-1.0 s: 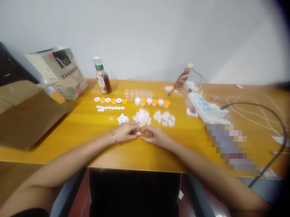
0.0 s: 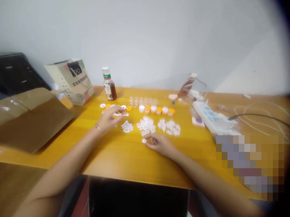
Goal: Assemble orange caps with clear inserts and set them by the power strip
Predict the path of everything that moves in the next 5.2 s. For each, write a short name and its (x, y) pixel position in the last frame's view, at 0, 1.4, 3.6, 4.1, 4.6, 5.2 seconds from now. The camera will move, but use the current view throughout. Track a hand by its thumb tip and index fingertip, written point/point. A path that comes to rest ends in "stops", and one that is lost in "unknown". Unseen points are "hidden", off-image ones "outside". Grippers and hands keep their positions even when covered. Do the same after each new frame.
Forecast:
white round cap: (103, 105) (129, 113) (144, 139) stops
right hand: (146, 142)/(145, 139) (144, 141)/(144, 137) (171, 145)/(180, 112) (150, 145)/(148, 137) (146, 145)/(145, 137) (147, 144)/(145, 136)

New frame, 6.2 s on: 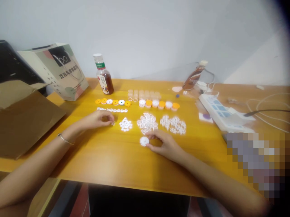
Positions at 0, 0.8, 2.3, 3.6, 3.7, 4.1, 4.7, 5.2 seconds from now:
left hand: (112, 123)/(114, 122) (143, 137)/(144, 139) (140, 146)/(146, 142) (140, 149)/(147, 144) (140, 148)/(147, 144) (130, 131)/(134, 128) (123, 122)/(124, 123) (139, 138)/(140, 136)
right hand: (149, 144)/(146, 136) (146, 145)/(144, 139) (149, 146)/(145, 141) (149, 147)/(147, 149) (149, 147)/(147, 149) (149, 146)/(147, 146) (147, 148)/(146, 141) (147, 149)/(146, 139)

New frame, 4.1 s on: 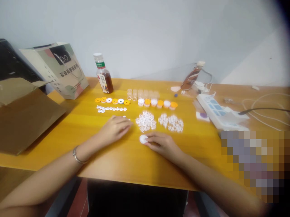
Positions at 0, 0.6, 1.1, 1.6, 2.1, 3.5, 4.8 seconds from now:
left hand: (129, 128)/(133, 125) (122, 120)/(123, 121) (137, 134)/(139, 133) (142, 139)/(141, 139) (140, 142)/(142, 142) (125, 115)/(126, 115) (144, 142)/(143, 143)
right hand: (147, 143)/(146, 143) (146, 145)/(144, 138) stops

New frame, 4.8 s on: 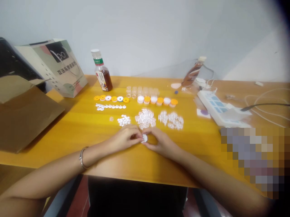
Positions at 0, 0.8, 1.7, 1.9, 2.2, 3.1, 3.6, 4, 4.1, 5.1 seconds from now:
left hand: (143, 139)/(142, 140) (136, 143)/(143, 141) (137, 144)/(143, 142) (138, 144)/(143, 142) (137, 144)/(143, 142) (137, 145)/(142, 143) (137, 146)/(142, 145) (135, 145)/(142, 146) (135, 144)/(144, 144) (142, 139)/(141, 141)

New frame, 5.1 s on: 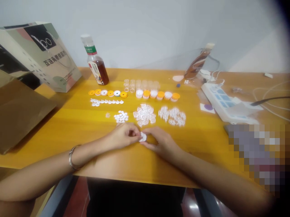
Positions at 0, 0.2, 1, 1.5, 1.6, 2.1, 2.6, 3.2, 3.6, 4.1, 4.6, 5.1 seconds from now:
white round cap: (143, 137) (143, 137) (142, 137) (142, 138) (143, 139) (143, 136) (143, 133) (143, 132) (144, 132) (148, 127) stops
orange cap with clear body: (146, 95) (146, 95) (146, 95) (146, 95) (146, 95) (146, 95) (146, 95) (146, 95) (147, 94) (136, 113) (141, 121) (145, 126)
left hand: (140, 137)/(139, 139) (139, 136)/(138, 139) (133, 144)/(141, 143) (138, 138)/(141, 136) (142, 138)/(143, 138) (142, 136)/(144, 135) (139, 131)/(144, 129) (146, 96)/(146, 95) (146, 93)/(146, 95) (131, 111)/(135, 107) (138, 125)/(145, 115) (144, 131)/(149, 121)
right hand: (144, 141)/(142, 136) (144, 141)/(143, 135) (144, 141)/(143, 135) (144, 142)/(142, 135) (144, 142)/(142, 135) (143, 141)/(143, 131) (144, 139)/(145, 128) (144, 139)/(146, 128) (144, 140)/(146, 128) (148, 135)/(149, 123) (148, 132)/(150, 124) (147, 132)/(148, 124)

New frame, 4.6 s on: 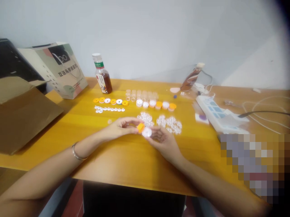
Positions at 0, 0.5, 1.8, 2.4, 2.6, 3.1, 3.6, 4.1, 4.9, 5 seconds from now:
orange cap with clear body: (140, 128) (143, 132) (141, 141) (141, 144) stops
small clear insert: hidden hidden hidden hidden hidden hidden (159, 125) (143, 132) (144, 130) (145, 130)
left hand: (138, 131)/(144, 122) (143, 137)/(147, 128) (143, 148)/(149, 138) (141, 150)/(145, 143) (142, 151)/(147, 140) (138, 133)/(139, 125) (137, 131)/(140, 128) (142, 130)/(144, 126) (138, 131)/(140, 133) (137, 130)/(139, 131)
right hand: (147, 138)/(149, 130) (146, 138)/(147, 131) (145, 143)/(146, 138) (145, 147)/(150, 143) (145, 148)/(149, 145) (164, 121)/(164, 122) (159, 124)/(157, 126) (144, 135)/(143, 134) (145, 133)/(148, 128) (146, 132)/(149, 128)

